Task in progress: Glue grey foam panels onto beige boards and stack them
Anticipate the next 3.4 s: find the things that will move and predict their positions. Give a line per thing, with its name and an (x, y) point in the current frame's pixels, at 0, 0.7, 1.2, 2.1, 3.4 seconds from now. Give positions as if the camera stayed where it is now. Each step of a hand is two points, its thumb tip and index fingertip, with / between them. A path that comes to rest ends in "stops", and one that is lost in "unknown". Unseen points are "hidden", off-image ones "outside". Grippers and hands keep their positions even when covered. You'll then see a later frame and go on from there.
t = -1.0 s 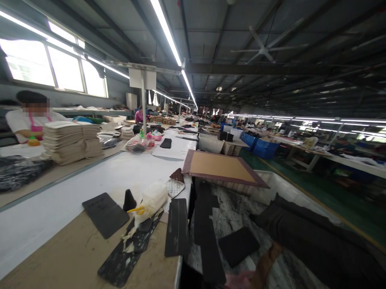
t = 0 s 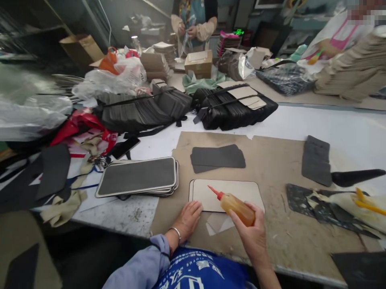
glue bottle with red nozzle: (236, 209) (217, 197) (225, 197) (246, 203) (227, 227)
right hand: (232, 211)/(245, 203) (213, 197)/(224, 193) (220, 197)/(231, 194) (241, 202)/(254, 201) (226, 229)/(235, 227)

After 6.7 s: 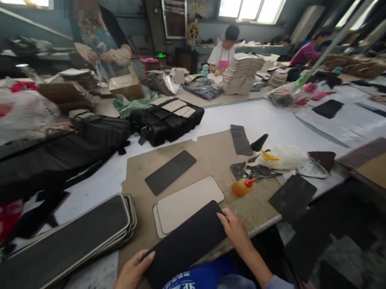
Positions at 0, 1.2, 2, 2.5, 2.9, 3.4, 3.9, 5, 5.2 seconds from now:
beige board: (189, 203) (189, 203) (189, 203) (189, 203) (190, 202) (182, 211) stops
grey foam panel: (186, 243) (191, 201) (193, 202) (191, 201) (189, 202) (182, 210) stops
right hand: (219, 212)/(220, 217) (214, 186)/(219, 191) (212, 186)/(219, 191) (217, 185)/(220, 186) (214, 186)/(217, 188) (208, 192)/(212, 195) (203, 194)/(207, 184) (192, 196)/(190, 184) (207, 192)/(208, 188)

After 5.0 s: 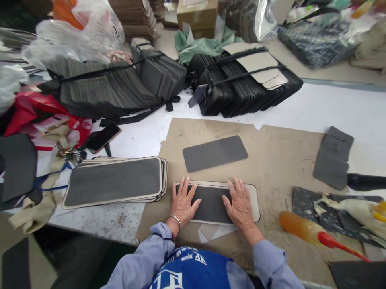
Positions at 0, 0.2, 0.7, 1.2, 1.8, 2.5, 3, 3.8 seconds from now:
glue bottle with red nozzle: (305, 230) (305, 230) (305, 230) (305, 230) (305, 230) (304, 226) (247, 241) (222, 224)
beige board: (212, 204) (211, 204) (215, 216) (123, 186) (112, 181) stops
beige board: (255, 201) (255, 201) (255, 201) (255, 201) (255, 201) (232, 202) (228, 201) (228, 201)
grey foam panel: (212, 204) (211, 204) (215, 216) (123, 186) (112, 181) stops
left hand: (197, 199)/(196, 184) (177, 200)/(174, 189) (177, 206)/(180, 207) (38, 188)/(60, 180) (125, 213)/(127, 198) (198, 209)/(198, 198) (244, 268)/(236, 229) (194, 226)/(200, 217)
right hand: (227, 196)/(230, 182) (249, 204)/(249, 198) (249, 213)/(250, 217) (158, 177)/(167, 176) (230, 200)/(230, 203) (288, 222)/(300, 225) (247, 250)/(254, 237) (221, 230)/(230, 217)

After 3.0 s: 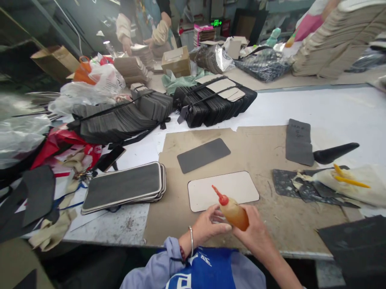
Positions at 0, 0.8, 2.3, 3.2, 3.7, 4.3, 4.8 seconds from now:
glue bottle with red nozzle: (233, 214) (207, 203) (249, 193) (224, 224) (216, 217) (265, 201) (231, 230)
left hand: (230, 230)/(224, 208) (193, 220)/(197, 209) (192, 216)/(196, 209) (190, 216)/(194, 211) (187, 216)/(192, 212) stops
right hand: (235, 221)/(238, 209) (210, 206)/(216, 195) (249, 196)/(257, 193) (229, 225)/(234, 217) (219, 220)/(226, 211) (262, 203)/(272, 199) (234, 231)/(238, 223)

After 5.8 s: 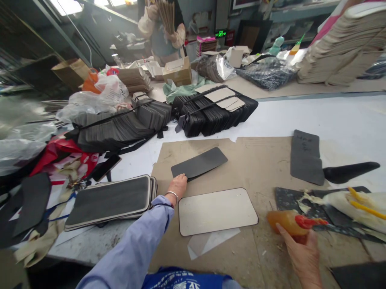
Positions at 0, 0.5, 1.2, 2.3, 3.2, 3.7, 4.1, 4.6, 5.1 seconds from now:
grey foam panel: (200, 164) (203, 154) (203, 258) (214, 212) (215, 211) (218, 210) stops
left hand: (185, 180)/(187, 180) (180, 188)/(183, 182) (164, 267)/(171, 236) (185, 204)/(181, 210) (185, 205)/(182, 210) (183, 205)/(182, 208) (182, 204)/(180, 206) (207, 231)/(206, 209) (206, 231)/(205, 209)
right hand: (277, 223)/(292, 220) (260, 237)/(254, 227) (232, 262)/(232, 246) (248, 212)/(251, 217) stops

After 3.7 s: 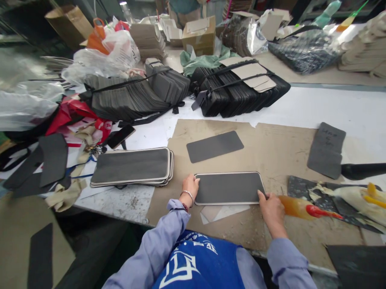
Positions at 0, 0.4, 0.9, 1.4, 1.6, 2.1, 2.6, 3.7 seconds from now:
left hand: (198, 179)/(197, 183) (197, 179)/(195, 180) (219, 204)/(220, 186) (219, 203)/(219, 186) (217, 202)/(220, 186) (215, 201)/(221, 188) (215, 200)/(222, 189) (197, 191)/(196, 180)
right hand: (259, 192)/(262, 196) (259, 193)/(262, 196) (260, 192)/(262, 196) (259, 191)/(261, 197) (259, 192)/(261, 197) (262, 194)/(260, 197) (267, 196)/(268, 193) (257, 187)/(264, 181)

